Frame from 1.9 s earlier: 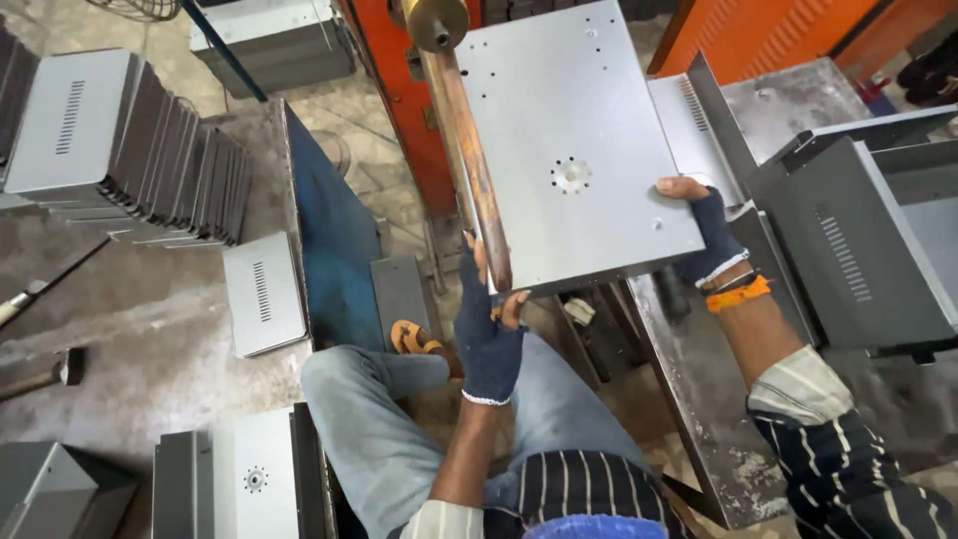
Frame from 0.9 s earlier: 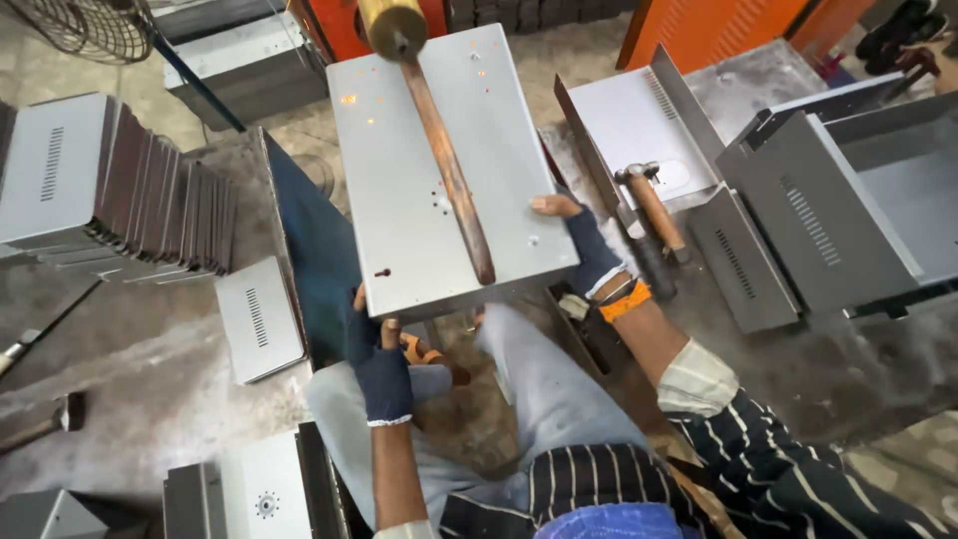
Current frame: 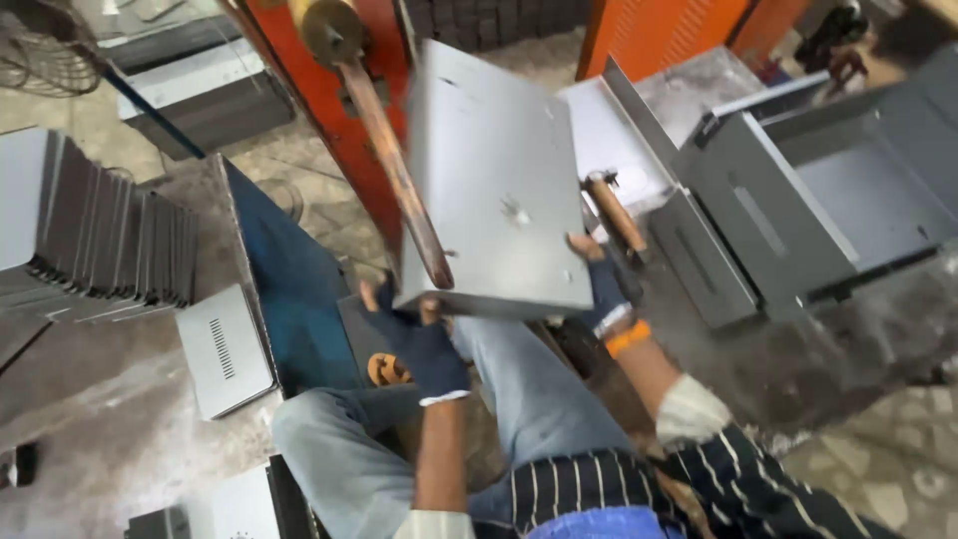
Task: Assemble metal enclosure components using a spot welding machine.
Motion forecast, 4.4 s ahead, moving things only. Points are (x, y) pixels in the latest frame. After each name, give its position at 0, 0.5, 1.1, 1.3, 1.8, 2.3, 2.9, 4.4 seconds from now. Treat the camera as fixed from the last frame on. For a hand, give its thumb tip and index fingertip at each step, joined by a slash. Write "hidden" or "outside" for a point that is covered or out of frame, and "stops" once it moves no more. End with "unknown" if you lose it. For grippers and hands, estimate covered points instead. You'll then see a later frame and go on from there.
grey sheet-metal enclosure: (497, 183) (490, 270) (546, 199) (549, 204) (545, 210) (515, 188) (536, 225) (419, 387)
left hand: (434, 295)/(377, 274) (413, 258)/(386, 224) (447, 306)/(406, 248) (449, 310)/(406, 258) (449, 315)/(411, 264) (423, 270)/(387, 225) (350, 290)/(349, 275) (431, 332)/(429, 365)
right hand: (569, 238)/(541, 228) (451, 213)/(478, 224) (457, 213)/(491, 220) (458, 217)/(496, 224) (459, 227)/(497, 234) (429, 183)/(467, 193) (458, 250)/(489, 247) (604, 232)/(618, 230)

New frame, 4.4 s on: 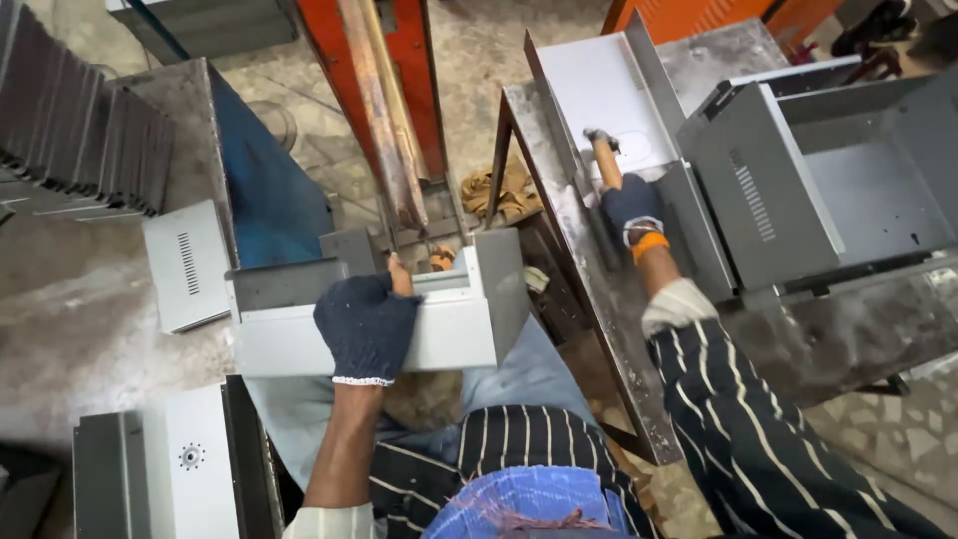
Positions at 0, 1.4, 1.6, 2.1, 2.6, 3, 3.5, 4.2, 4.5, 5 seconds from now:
grey sheet-metal enclosure: (382, 311) (482, 257) (481, 262) (370, 315) (277, 238) (238, 208) (245, 211) (256, 199) (253, 195) (253, 184)
wooden-handled ball-peen hammer: (608, 165) (518, 417) (518, 421) (610, 198) (604, 175) stops
left hand: (401, 257)/(396, 292) (382, 278)/(396, 306) (382, 280)/(400, 308) (386, 270)/(380, 303) (371, 189)/(353, 210) (346, 177)/(325, 193) (350, 185)/(329, 193) (356, 170)/(341, 182) (359, 172)/(344, 176) (364, 159)/(346, 159)
right hand: (601, 193)/(616, 193) (510, 425)/(518, 376) (515, 423)/(526, 376) (603, 187)/(623, 168) (462, 244)/(458, 179) (417, 255)/(431, 167) (421, 247)/(442, 162) (420, 244)/(430, 181) (426, 227)/(438, 162) (432, 195)/(433, 152)

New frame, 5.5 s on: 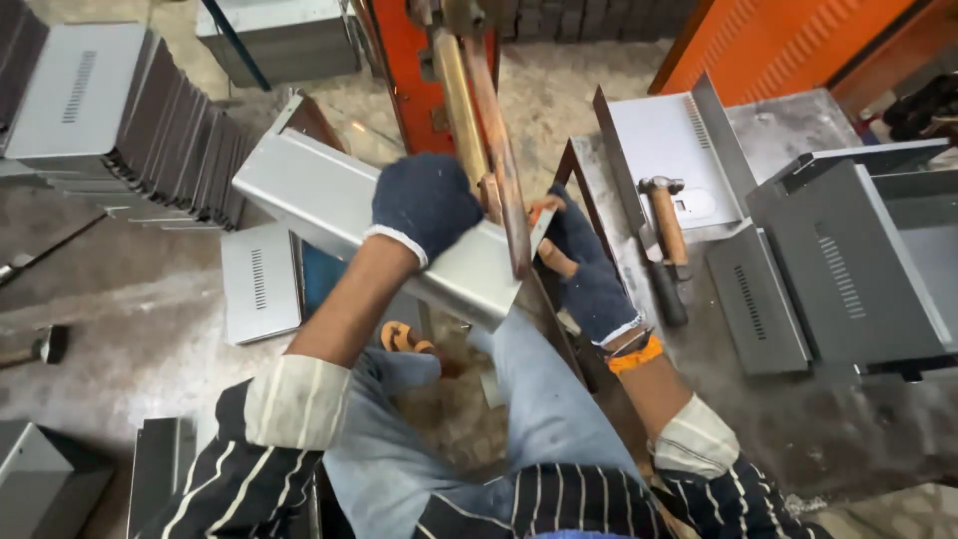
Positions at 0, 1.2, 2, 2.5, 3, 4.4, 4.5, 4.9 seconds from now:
grey sheet-metal enclosure: (386, 217) outside (938, 233) (938, 233) (938, 233) hidden hidden hidden
grey sheet-metal enclosure body with holes: (165, 457) (165, 457) (210, 515) (202, 533) (337, 264) (607, 212) (610, 216) (597, 208)
small grey vented panel: (260, 281) (260, 281) (260, 281) (260, 281) (260, 281) (260, 281) (260, 281) (240, 265)
left hand: (471, 195)/(457, 192) (783, 413)/(873, 386) (324, 402)/(308, 389) (247, 503)/(218, 489) (346, 426)/(270, 411) (294, 274)/(197, 264) (297, 280)/(199, 267) (294, 302)/(199, 287)
right hand: (536, 240)/(536, 204) outside (488, 375)/(469, 361) (317, 484)/(231, 483) (446, 348)/(421, 336) (632, 321)/(620, 304) (643, 318)/(630, 301) (683, 306)/(661, 291)

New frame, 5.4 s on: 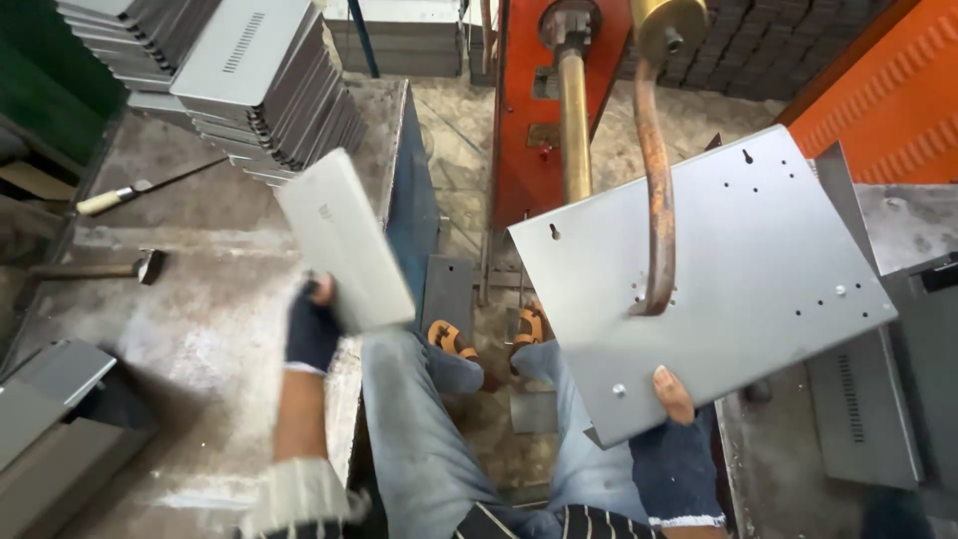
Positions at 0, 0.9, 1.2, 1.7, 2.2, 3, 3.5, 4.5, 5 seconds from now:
grey sheet-metal enclosure body with holes: (700, 281) (692, 289) (677, 265) (705, 238) (721, 199) (726, 208) (688, 245) (713, 206) (733, 200)
small grey vented panel: (347, 243) (553, 361) (552, 333) (593, 294) (618, 231) (608, 241) hidden hidden hidden
left hand: (327, 277)/(332, 266) (515, 319)/(549, 345) (516, 309)/(562, 301) (628, 401)/(542, 276) (628, 338)/(555, 225) (629, 347)/(556, 237) (551, 307)/(555, 256) (581, 303)/(585, 268) (613, 300)/(607, 252)
right hand: (892, 381)/(842, 359) (664, 393)/(656, 369) (656, 377)/(646, 356) (680, 323)/(671, 305) (692, 272)/(676, 257) (702, 290)/(682, 279) (776, 301)/(790, 243) (796, 273)/(756, 255) (823, 242)/(775, 223)

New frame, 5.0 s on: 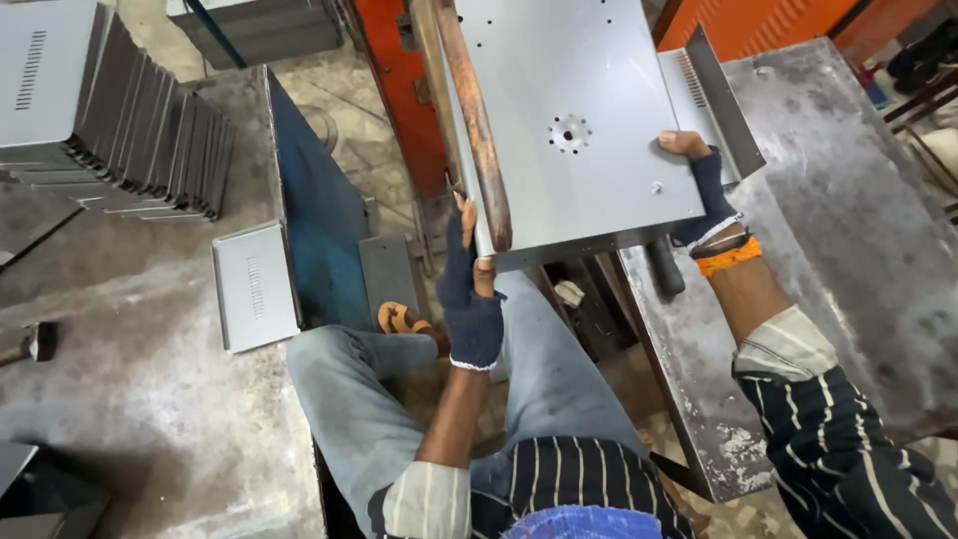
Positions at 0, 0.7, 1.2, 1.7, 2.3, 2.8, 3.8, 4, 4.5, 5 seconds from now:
grey sheet-metal enclosure body with holes: (572, 120) (541, 127) (487, 142) (444, 143) (534, 170) (567, 214) (639, 171) (634, 170) (621, 172) (597, 152)
small grey vented panel: hidden hidden hidden hidden (481, 148) (475, 228) (487, 237) (482, 233) (483, 248) (476, 239)
left hand: (482, 252)/(465, 207) (445, 264)/(442, 229) (397, 296)/(417, 290) (342, 293)/(365, 285) (449, 282)/(448, 270) (485, 212)/(443, 170) (514, 261)/(478, 198) (506, 260)/(476, 204) (501, 259)/(469, 204) (486, 242)/(448, 193)
right hand: (668, 136)/(630, 129) (640, 160)/(599, 161) (586, 180)/(567, 171) (549, 177)/(531, 178) (612, 233)/(617, 205) (529, 157)/(561, 183) (551, 170)/(583, 182) (543, 165)/(578, 180) (539, 174)/(570, 181) (528, 161)/(549, 167)

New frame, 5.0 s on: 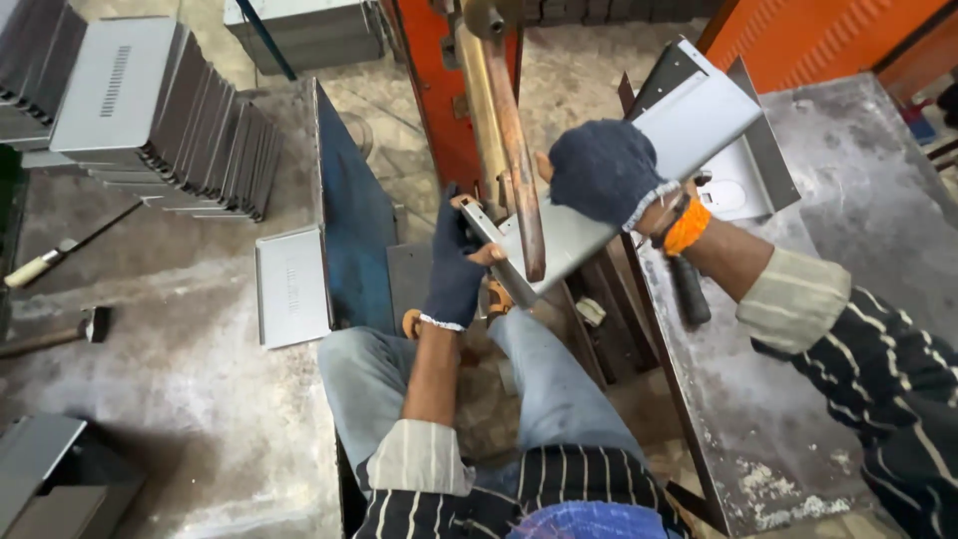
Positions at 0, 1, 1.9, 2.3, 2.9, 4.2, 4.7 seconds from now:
grey sheet-metal enclosure body with holes: (621, 177) (519, 365) (404, 281) (380, 235) (372, 232) (381, 219) (394, 204)
left hand: (506, 255)/(474, 206) (388, 341)/(415, 308) (496, 240)/(468, 263) (473, 211)/(448, 233) (471, 222)/(457, 226) (473, 207)/(456, 207) (488, 189)/(470, 186)
right hand: (553, 181)/(573, 187) (613, 296)/(615, 322) (564, 327)/(569, 242) (527, 300)/(542, 215) (527, 289)/(556, 208) (536, 268)/(548, 202) (555, 221)/(557, 185)

